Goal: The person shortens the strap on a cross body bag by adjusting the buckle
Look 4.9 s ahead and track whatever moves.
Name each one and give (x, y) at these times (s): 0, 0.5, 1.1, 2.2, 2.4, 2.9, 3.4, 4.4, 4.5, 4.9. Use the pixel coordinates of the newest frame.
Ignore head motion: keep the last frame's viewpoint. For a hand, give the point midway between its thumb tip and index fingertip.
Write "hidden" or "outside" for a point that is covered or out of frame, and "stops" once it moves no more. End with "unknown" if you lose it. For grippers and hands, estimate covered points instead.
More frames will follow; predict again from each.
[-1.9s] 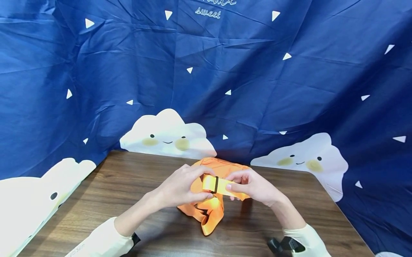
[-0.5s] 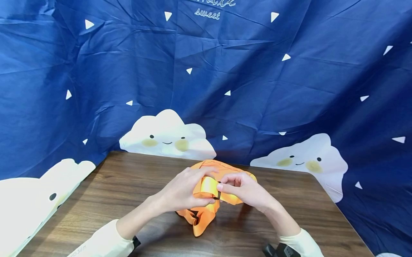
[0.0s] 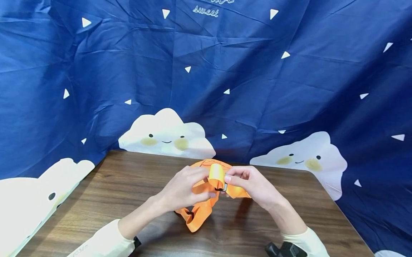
orange crossbody bag: (211, 186) (212, 183) (213, 181) (210, 184) (208, 184) (207, 188) (207, 187) (206, 188) (205, 188) (207, 193)
left hand: (220, 190) (220, 184) (215, 185) (210, 180) (215, 178) (220, 187) (219, 185) (217, 185) (217, 186) (221, 191)
right hand: (229, 182) (240, 172) (250, 165) (247, 164) (237, 171) (225, 184) (231, 187) (232, 185) (234, 186) (228, 190)

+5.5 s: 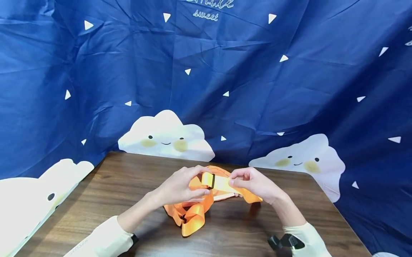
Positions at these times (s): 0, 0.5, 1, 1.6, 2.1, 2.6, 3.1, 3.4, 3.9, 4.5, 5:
left hand: (215, 184) (220, 187) (219, 189) (211, 185) (226, 175) (222, 171) (223, 176) (223, 174) (221, 173) (223, 177) (222, 178)
right hand: (233, 184) (220, 186) (225, 179) (236, 170) (230, 173) (232, 171) (231, 174) (231, 174) (234, 178) (231, 179) (233, 182)

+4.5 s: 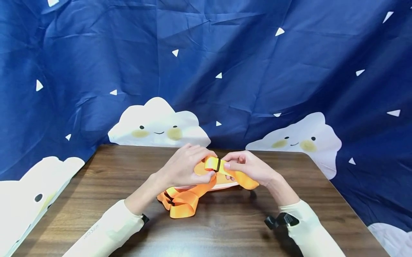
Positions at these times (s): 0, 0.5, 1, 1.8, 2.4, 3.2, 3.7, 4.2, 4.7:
right hand: (228, 167) (230, 170) (226, 168) (234, 159) (245, 149) (245, 152) (227, 168) (237, 167) (231, 168)

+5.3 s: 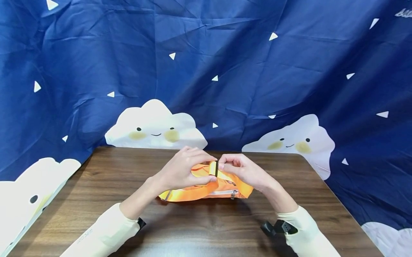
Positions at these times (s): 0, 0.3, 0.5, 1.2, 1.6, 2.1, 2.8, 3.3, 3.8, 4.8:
orange crossbody bag: (205, 183) (205, 182) (204, 180) (202, 182) (201, 181) (197, 182) (195, 181) (197, 180) (201, 178) (197, 180)
left hand: (220, 172) (217, 167) (215, 165) (218, 170) (214, 166) (216, 172) (220, 174) (218, 172) (212, 169) (220, 167)
right hand: (224, 170) (226, 164) (233, 163) (224, 166) (230, 168) (224, 171) (229, 167) (240, 157) (248, 150) (226, 164)

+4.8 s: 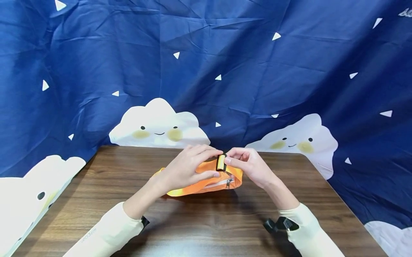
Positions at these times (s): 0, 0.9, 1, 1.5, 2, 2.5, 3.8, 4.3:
left hand: (225, 165) (222, 168) (222, 169) (220, 165) (221, 167) (220, 161) (215, 161) (214, 164)

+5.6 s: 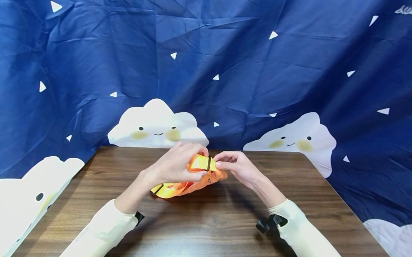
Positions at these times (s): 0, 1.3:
orange crossbody bag: (190, 178) (199, 170)
right hand: (219, 163) (240, 144)

